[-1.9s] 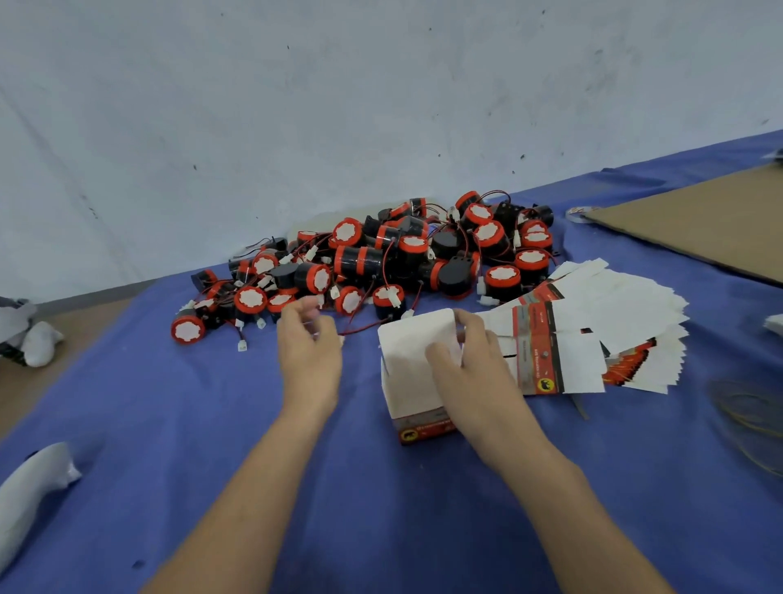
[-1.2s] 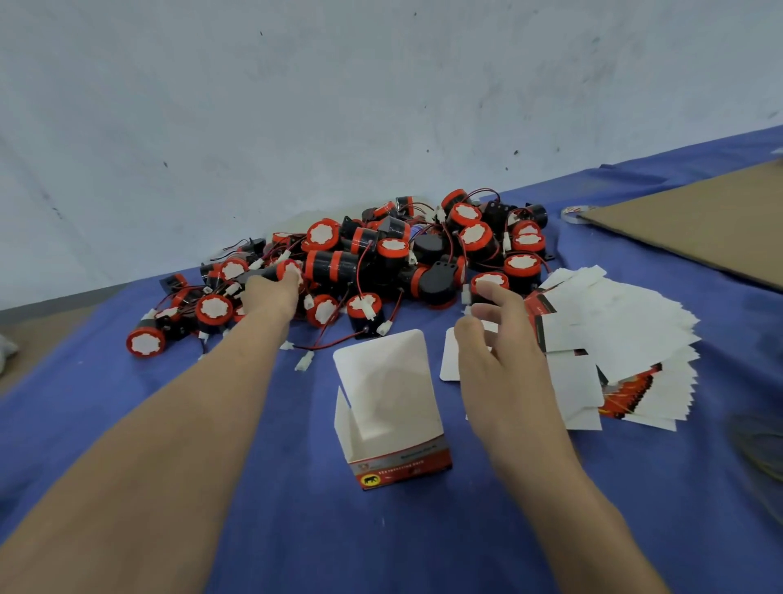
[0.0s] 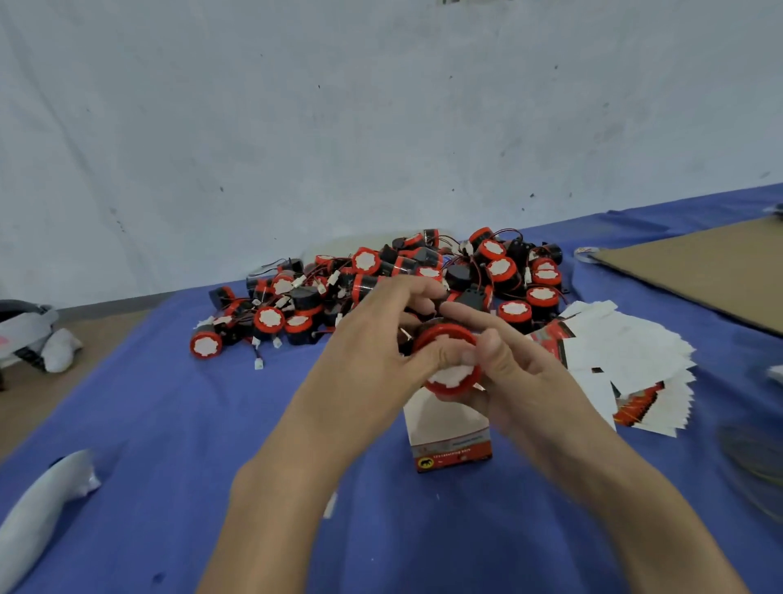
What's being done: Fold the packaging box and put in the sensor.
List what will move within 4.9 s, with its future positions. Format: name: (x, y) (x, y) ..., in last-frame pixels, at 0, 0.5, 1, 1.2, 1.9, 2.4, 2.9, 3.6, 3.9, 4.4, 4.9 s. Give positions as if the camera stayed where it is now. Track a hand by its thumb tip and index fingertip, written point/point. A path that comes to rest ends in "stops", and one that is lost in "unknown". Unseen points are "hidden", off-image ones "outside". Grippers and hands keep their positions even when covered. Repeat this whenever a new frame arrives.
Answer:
red and white packaging box: (448, 435) (448, 435) (448, 435) (448, 435) (448, 435) (448, 435) (457, 409) (449, 397) (447, 400) (455, 410) (446, 419)
red and black wired sensor: (447, 359) (446, 372) (445, 389) (456, 375) (488, 319) (404, 323) (436, 370) (438, 397) (440, 411) (447, 415) (447, 415)
left hand: (487, 342)/(461, 301) (414, 332)/(427, 317) (439, 333)/(447, 330) (433, 330)/(445, 331) (467, 316)/(459, 304) (375, 307)/(378, 303) (406, 341)/(420, 353) (412, 379)/(412, 372) (420, 381)/(411, 374) (416, 417)/(430, 389) (429, 404)/(424, 401)
right hand: (487, 325)/(438, 302) (435, 373)/(456, 305) (422, 398)/(444, 347) (435, 382)/(465, 335) (533, 313)/(506, 301) (459, 397)/(490, 327) (427, 431)/(465, 363) (420, 421)/(465, 365) (424, 425)/(452, 376) (442, 427)/(466, 373) (450, 434)/(463, 377)

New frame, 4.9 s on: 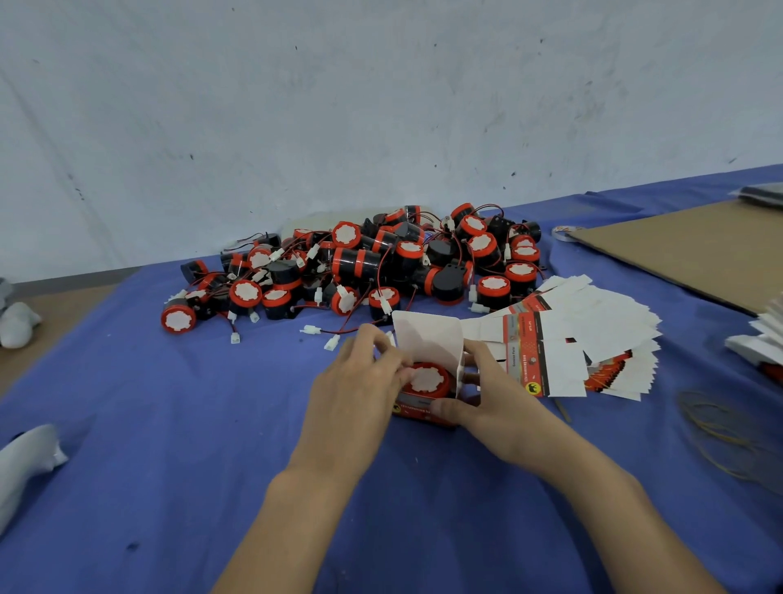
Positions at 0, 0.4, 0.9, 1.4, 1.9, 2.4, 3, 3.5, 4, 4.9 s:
red and white packaging box: (426, 386) (425, 387) (428, 387) (423, 388) (425, 389) (427, 392) (417, 407) (421, 407) (412, 401) (407, 408)
left hand: (408, 373)/(403, 370) (371, 398)/(411, 360) (396, 391)/(414, 356) (355, 351)/(365, 342) (387, 350)/(392, 349) (408, 369)/(408, 348) (377, 390)/(408, 374) (406, 399)/(410, 372) (393, 397)/(387, 377) (403, 411)/(411, 393)
right hand: (429, 402)/(442, 346) (428, 403)/(438, 345) (428, 403)/(439, 345) (430, 392)/(459, 319) (457, 351)/(452, 334) (439, 373)/(441, 338) (464, 363)/(435, 370) (430, 382)/(433, 380) (434, 381)/(422, 385) (427, 411)/(403, 380)

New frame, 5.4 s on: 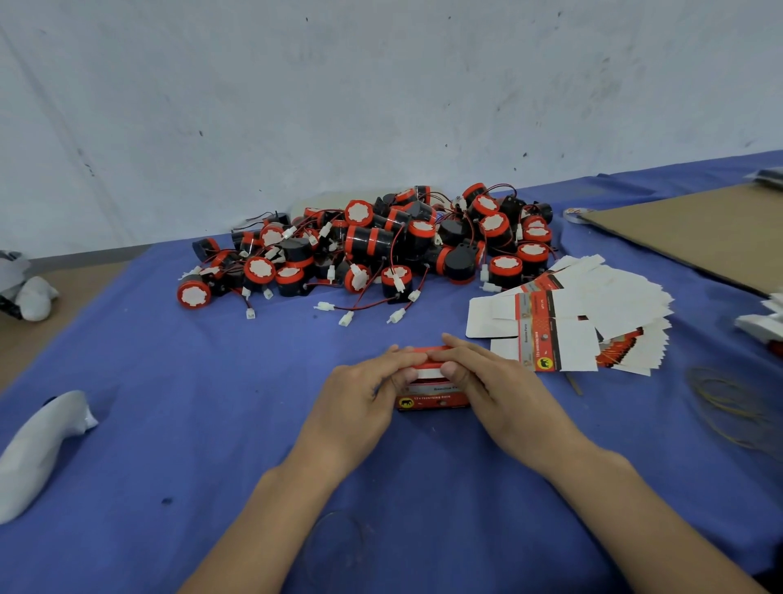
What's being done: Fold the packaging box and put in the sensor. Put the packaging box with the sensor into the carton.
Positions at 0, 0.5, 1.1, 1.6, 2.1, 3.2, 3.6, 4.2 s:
red and white packaging box: (431, 382) (431, 381) (433, 379) (429, 379) (426, 341) (500, 386) (559, 396) hidden
left hand: (408, 370)/(427, 351) (410, 370)/(414, 368) (418, 388)/(426, 363) (418, 388)/(426, 370) (416, 313)/(416, 305) (450, 364)/(484, 344) (512, 379)/(530, 375) (782, 286)/outside
right hand: (447, 365)/(424, 348) (448, 372)/(421, 353) (439, 397)/(419, 361) (436, 391)/(414, 365) (438, 314)/(425, 315) (539, 332)/(526, 328) (683, 406)/(649, 368) (682, 409)/(658, 392)

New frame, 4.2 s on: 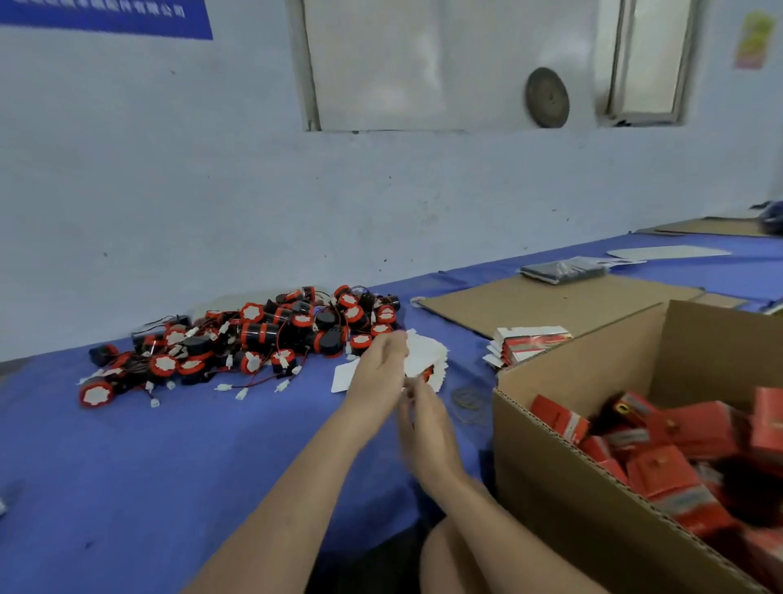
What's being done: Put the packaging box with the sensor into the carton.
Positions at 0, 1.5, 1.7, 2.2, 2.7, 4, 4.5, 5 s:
red and white packaging box: (346, 376) (307, 361) (274, 366) (289, 371) (272, 379) (301, 370) (292, 367) (294, 364)
left hand: (402, 335)/(416, 343) (305, 404)/(295, 363) (304, 398)/(283, 358) (291, 399)/(300, 370) (296, 381)/(266, 352) (256, 365)/(261, 345) (283, 380)/(278, 356) (304, 390)/(264, 347)
right hand: (401, 396)/(391, 390) (314, 372)/(337, 343) (289, 375)/(314, 347) (286, 385)/(311, 340) (288, 379)/(273, 378) (331, 354)/(308, 375) (304, 356)/(310, 359) (332, 350)/(307, 366)

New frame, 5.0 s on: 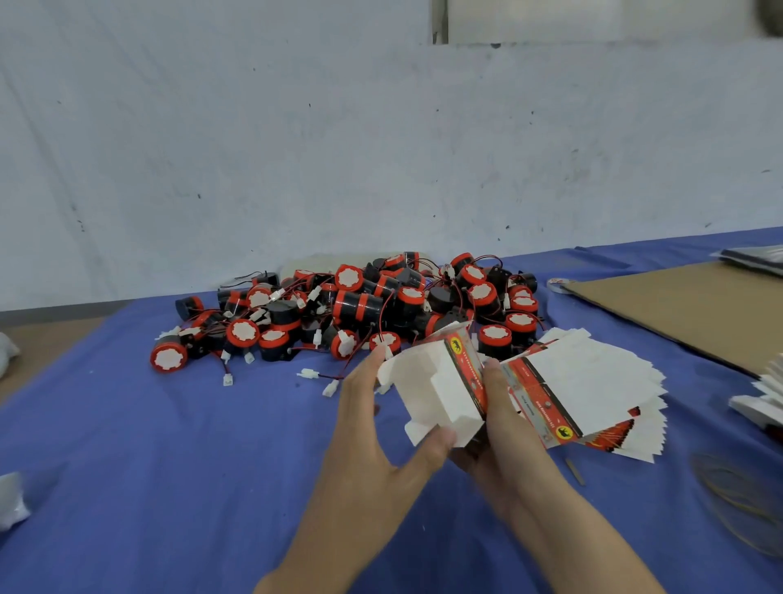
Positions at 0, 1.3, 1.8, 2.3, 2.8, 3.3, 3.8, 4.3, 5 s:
red and white packaging box: (438, 386) (394, 399) (445, 399) (416, 398) (396, 413) (383, 423) (393, 437) (423, 432) (415, 430)
left hand: (459, 445)/(386, 346) (405, 409)/(326, 310) (382, 370)/(382, 337) (390, 389)/(393, 375) (411, 383)/(419, 354) (398, 398)/(386, 346) (394, 413)/(403, 387) (401, 377)/(431, 374) (420, 431)/(411, 379)
right hand: (487, 359)/(442, 379) (420, 394)/(411, 329) unknown

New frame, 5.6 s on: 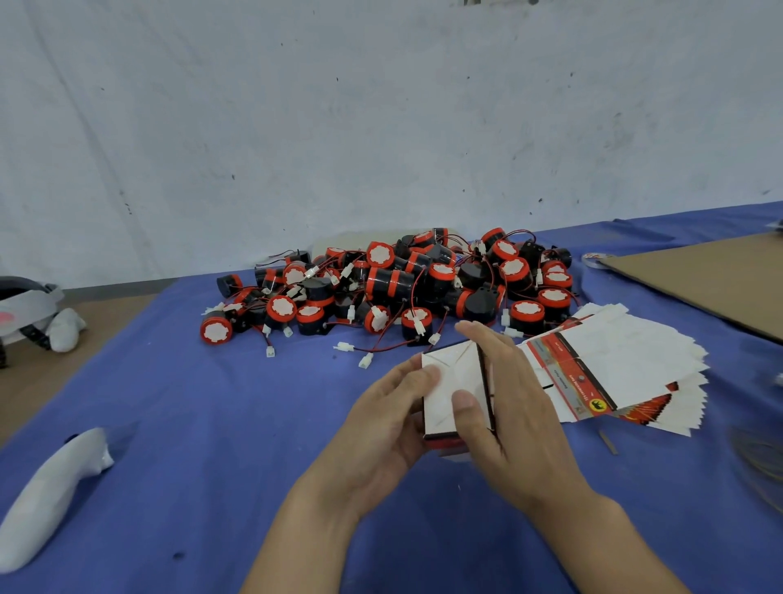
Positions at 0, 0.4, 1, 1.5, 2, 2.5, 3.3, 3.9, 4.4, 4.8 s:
red and white packaging box: (454, 394) (451, 380) (442, 382) (430, 388) (458, 383) (442, 399) stops
red and black wired sensor: hidden hidden hidden hidden hidden hidden (452, 269) (475, 358) (543, 329) (466, 328)
left hand: (439, 369)/(457, 360) (436, 358)/(412, 317) (450, 370)/(441, 352) (442, 440)/(484, 408) (442, 387)/(460, 373) (397, 319)/(406, 330) (427, 155)/(423, 179) (403, 235)/(414, 243) (493, 357)/(484, 375) (418, 337)/(445, 324)
right hand: (458, 385)/(462, 324) (455, 369)/(466, 309) (462, 361)/(444, 332) (452, 357)/(448, 331) (487, 351)/(479, 334) (516, 317)/(510, 301) (514, 277)/(517, 253) (489, 351)/(470, 303) (574, 315)/(550, 287) (466, 343)/(491, 304)

